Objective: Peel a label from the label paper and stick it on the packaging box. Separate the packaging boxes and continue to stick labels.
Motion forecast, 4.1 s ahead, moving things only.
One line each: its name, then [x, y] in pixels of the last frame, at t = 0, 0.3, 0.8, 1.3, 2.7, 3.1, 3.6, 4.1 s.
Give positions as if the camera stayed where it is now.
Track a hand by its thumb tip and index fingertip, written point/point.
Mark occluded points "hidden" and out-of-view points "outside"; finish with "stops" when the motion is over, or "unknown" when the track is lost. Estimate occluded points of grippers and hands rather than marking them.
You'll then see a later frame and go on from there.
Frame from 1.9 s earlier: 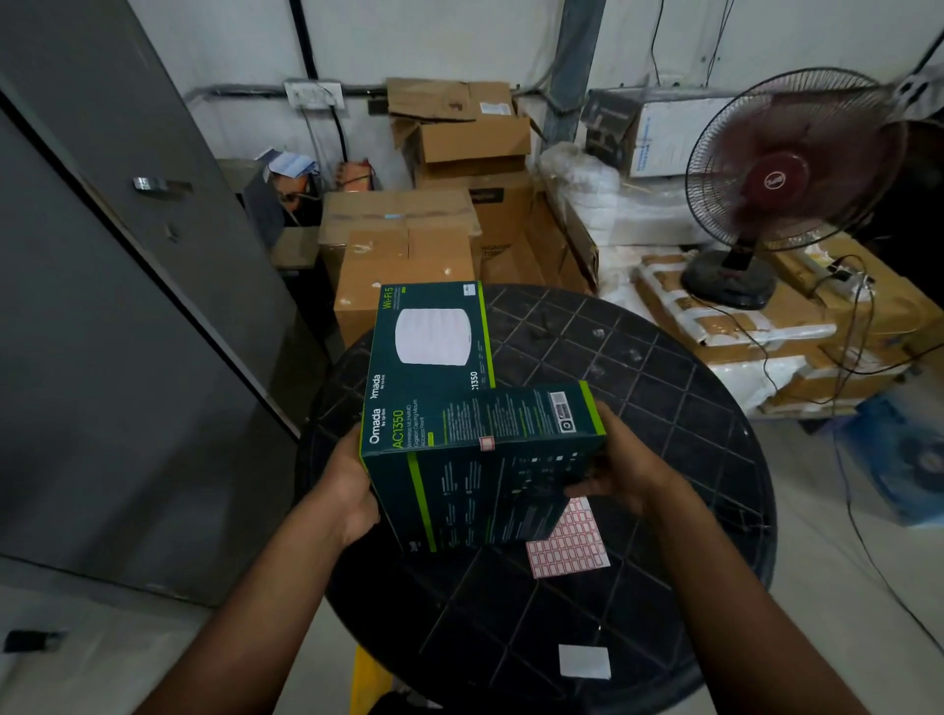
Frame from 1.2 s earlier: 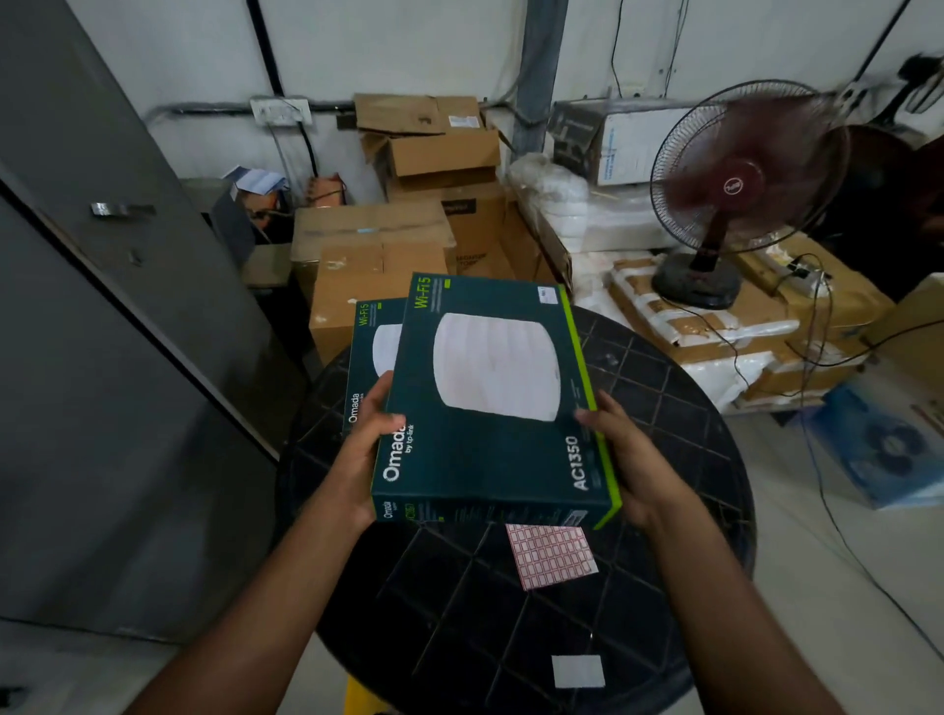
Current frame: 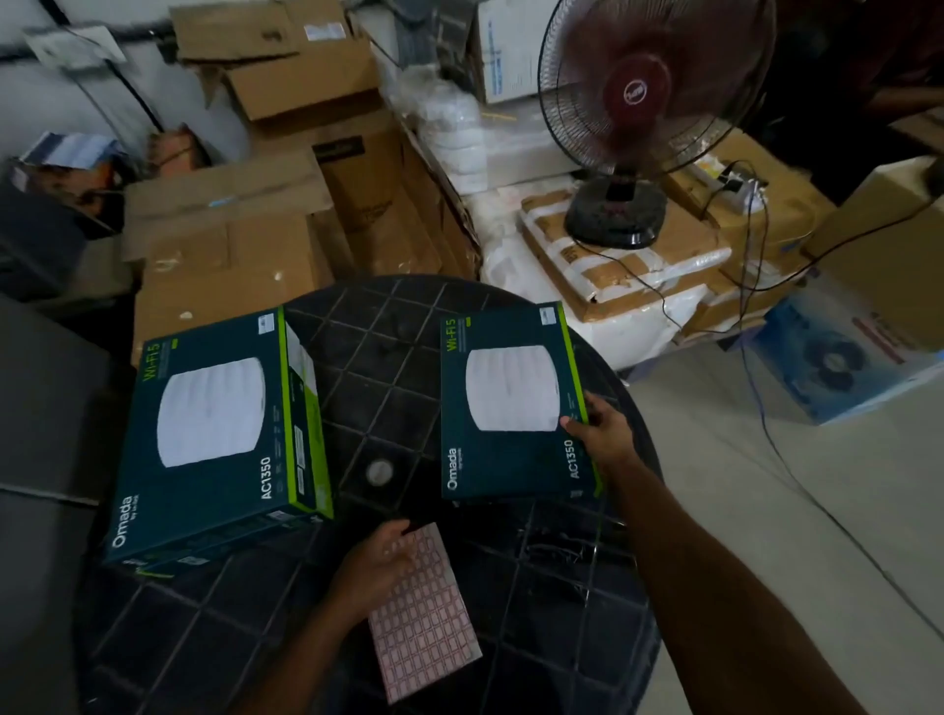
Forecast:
green Omada Wi-Fi box: [516, 401] [511, 405] [499, 413] stops
green Omada Wi-Fi box: [218, 435] [218, 435] [218, 435] [218, 435] [218, 435] [218, 435] [189, 438] [139, 519]
sheet of red-bordered labels: [419, 612] [416, 612] [405, 606] [385, 575] [441, 533] [428, 537] [447, 535] [447, 535]
left hand: [413, 556]/[411, 526] [397, 551]/[394, 520] [261, 639]/[272, 600] [142, 597]/[99, 545] [405, 588]/[404, 539] [279, 569]/[261, 528] [135, 589]/[98, 527] outside
right hand: [561, 427]/[575, 401] [566, 439]/[569, 407] [386, 644]/[442, 579] [365, 593]/[396, 543] [447, 496]/[431, 469] [381, 512]/[374, 498] [203, 583]/[236, 478] [112, 593]/[81, 475]

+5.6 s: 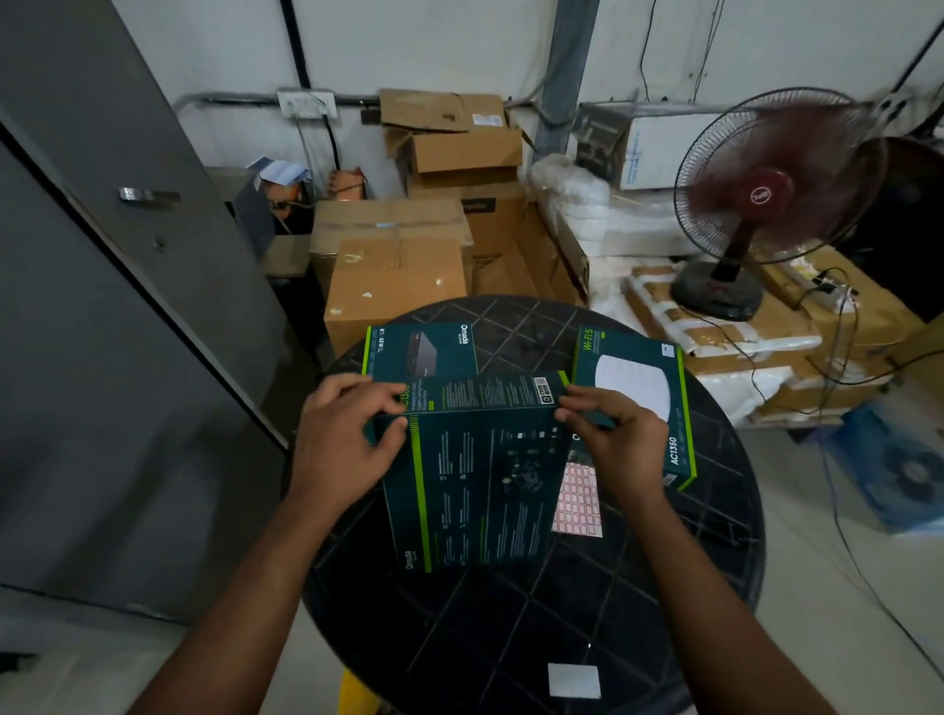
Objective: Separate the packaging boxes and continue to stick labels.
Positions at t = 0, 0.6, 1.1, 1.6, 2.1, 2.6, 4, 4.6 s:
green Omada Wi-Fi box: [475, 469] [426, 463] [456, 433] [477, 435] [476, 436] [477, 437] [468, 435] [490, 455]
sheet of red-bordered labels: [575, 498] [561, 489] [552, 522] [548, 537] [546, 535] [546, 535] [544, 533] [593, 393]
left hand: [404, 418]/[406, 406] [467, 446]/[489, 368] [502, 436]/[527, 370] [524, 439]/[556, 378] [526, 448]/[557, 387] [526, 449]/[557, 387] [517, 441]/[547, 378] [523, 385]/[538, 378]
right hand: [562, 414]/[567, 399] [543, 547]/[550, 497] [548, 584]/[534, 543] [584, 527]/[581, 514] [582, 524]/[582, 525] [582, 526]/[581, 523] [560, 539]/[593, 527] [627, 374]/[624, 367]

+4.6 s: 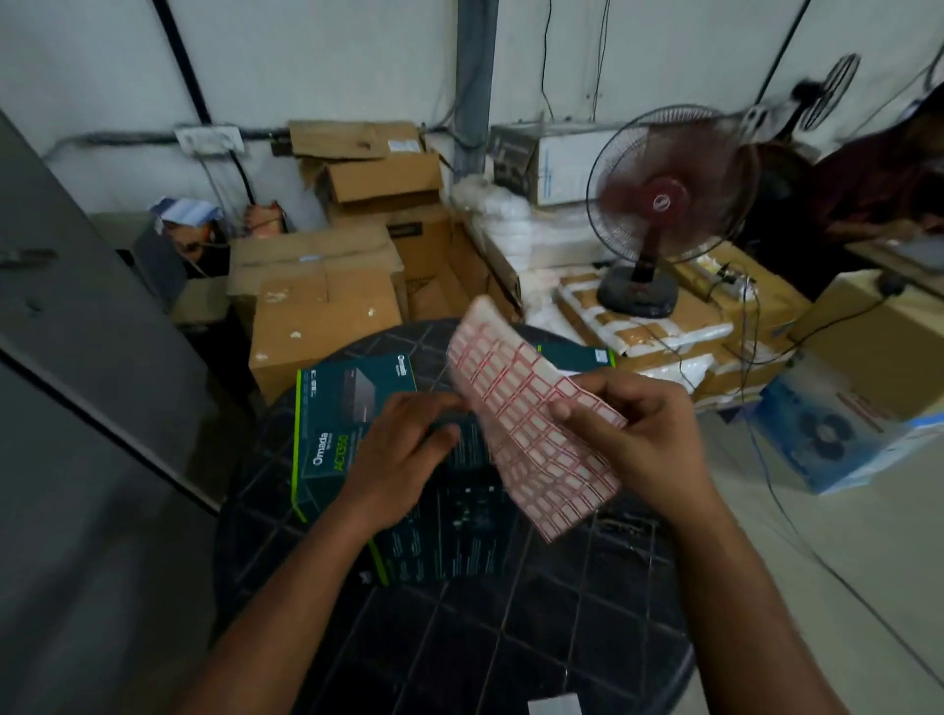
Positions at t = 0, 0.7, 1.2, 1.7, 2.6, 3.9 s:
green Omada Wi-Fi box: [435, 501] [410, 512] [410, 512] [410, 512] [410, 512] [421, 469]
sheet of red-bordered labels: [531, 420] [469, 511] [452, 508] [464, 509] [475, 501] [550, 527]
small red-bordered label: hidden [470, 457] [460, 439] hidden hidden hidden
left hand: [458, 424]/[473, 414] [459, 456]/[462, 458] [450, 435]/[463, 437] [450, 431]/[463, 441] [456, 424]/[467, 433] [466, 462]/[462, 405]
right hand: [556, 404]/[552, 397] [472, 468]/[482, 441] [459, 442]/[472, 427] [499, 416]/[493, 425] [504, 410]/[501, 423] [529, 525]/[526, 523]

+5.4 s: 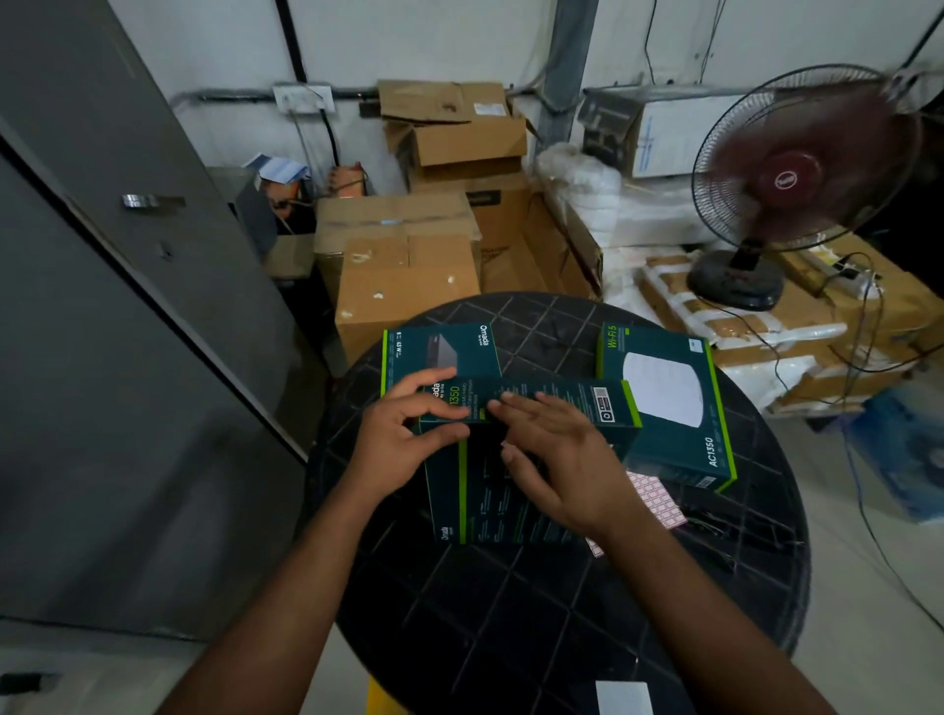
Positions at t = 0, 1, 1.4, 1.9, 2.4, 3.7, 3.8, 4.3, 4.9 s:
left hand: [464, 427]/[464, 412] [508, 414]/[514, 396] [512, 416]/[513, 399] [514, 416]/[513, 403] [513, 415]/[513, 404] [526, 419]/[532, 399] [528, 421]/[528, 410] [469, 419]/[474, 402] [432, 412]/[446, 401]
right hand: [510, 445]/[496, 425] [543, 411]/[542, 406] [538, 407]/[538, 402] [537, 405]/[532, 405] [527, 407]/[537, 405] [537, 419]/[541, 408] [541, 420]/[543, 409] [576, 423]/[581, 404] [622, 418]/[627, 403]

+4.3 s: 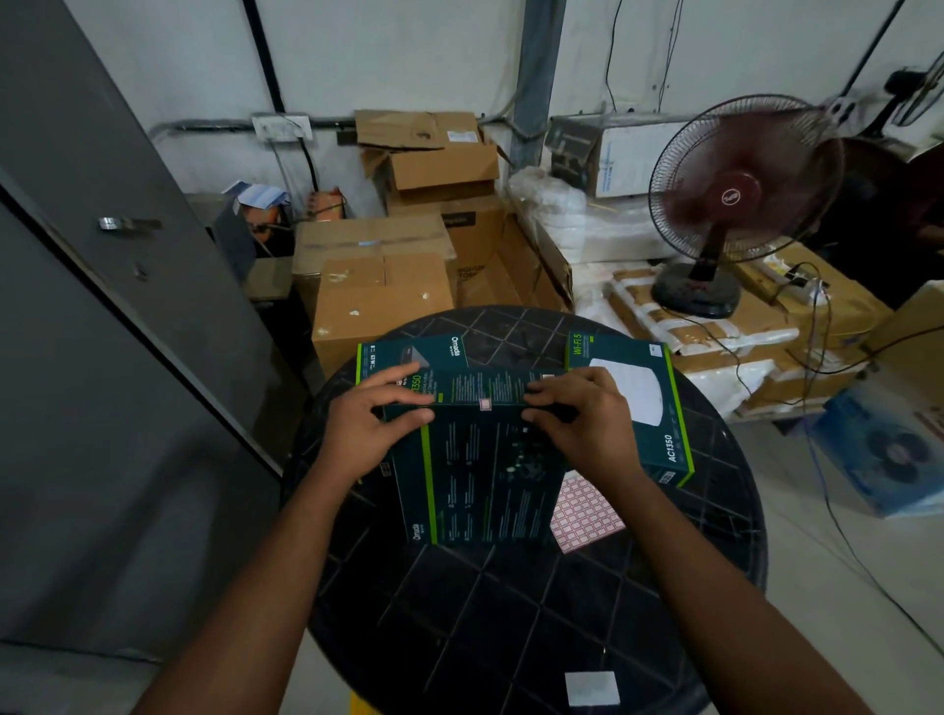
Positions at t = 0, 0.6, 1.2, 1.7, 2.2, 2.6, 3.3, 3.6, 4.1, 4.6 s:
green Omada Wi-Fi box: [479, 457] [482, 455] [484, 455] [457, 455] [449, 465] [492, 439] [476, 454] [480, 451] [483, 434] [488, 426]
sheet of red-bordered labels: [592, 512] [592, 512] [592, 512] [592, 512] [592, 512] [592, 512] [592, 512] [592, 512] [606, 499] [599, 517]
left hand: [429, 416]/[432, 398] [395, 411]/[406, 399] [548, 437]/[585, 368] [369, 446]/[366, 399] [498, 475]/[508, 399] [478, 424]/[467, 335] [427, 429]/[420, 394] [426, 420]/[422, 396] [534, 456]/[541, 378] [535, 447]/[528, 375]
right hand: [529, 416]/[533, 398] [571, 410]/[574, 396] [572, 454]/[581, 405] [543, 475]/[534, 402] [513, 466]/[519, 396] [544, 431]/[539, 352] [453, 424]/[457, 418] [570, 420]/[570, 404] [577, 496]/[578, 454] [575, 572]/[587, 523]

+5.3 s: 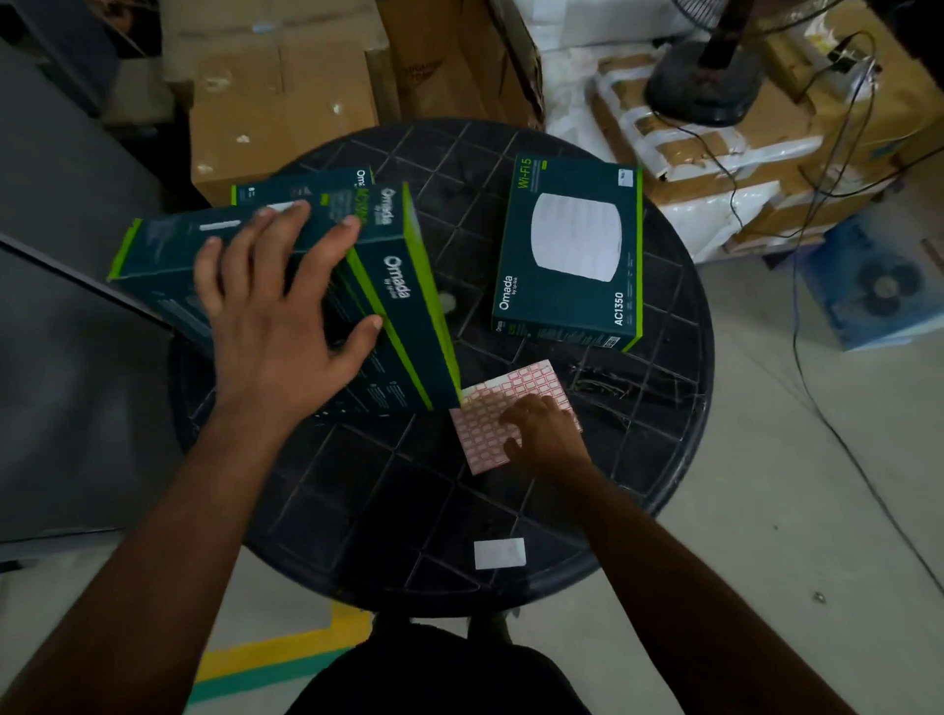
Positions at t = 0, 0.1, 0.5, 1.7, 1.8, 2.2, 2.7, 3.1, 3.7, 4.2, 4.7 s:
green Omada Wi-Fi box: [302, 302] [286, 294] [312, 298] [297, 328] [297, 328] [297, 328] [297, 328] [297, 328] [322, 310] [321, 300] [319, 300]
sheet of red-bordered labels: [513, 416] [506, 416] [500, 419] [213, 411] [222, 382] [214, 383] [224, 372] [208, 361] [513, 432] [528, 399] [514, 400]
left hand: [372, 314]/[333, 222] [352, 307]/[306, 214] [382, 306]/[356, 220] [322, 278]/[336, 293] [331, 270]/[345, 280] [327, 269]/[338, 270] [335, 262]/[351, 259] [324, 250]/[344, 238] [394, 313]/[379, 208] [387, 309]/[380, 201] [385, 309]/[377, 203]
right hand: [507, 439]/[502, 414] [517, 413]/[520, 390] [521, 406]/[555, 384] [416, 263]/[399, 254] [408, 273]/[397, 249] [328, 274]/[354, 243] [354, 249]/[357, 251] [403, 240]/[400, 249] [539, 357]/[547, 370] [521, 425]/[514, 388] [505, 407]/[501, 386]

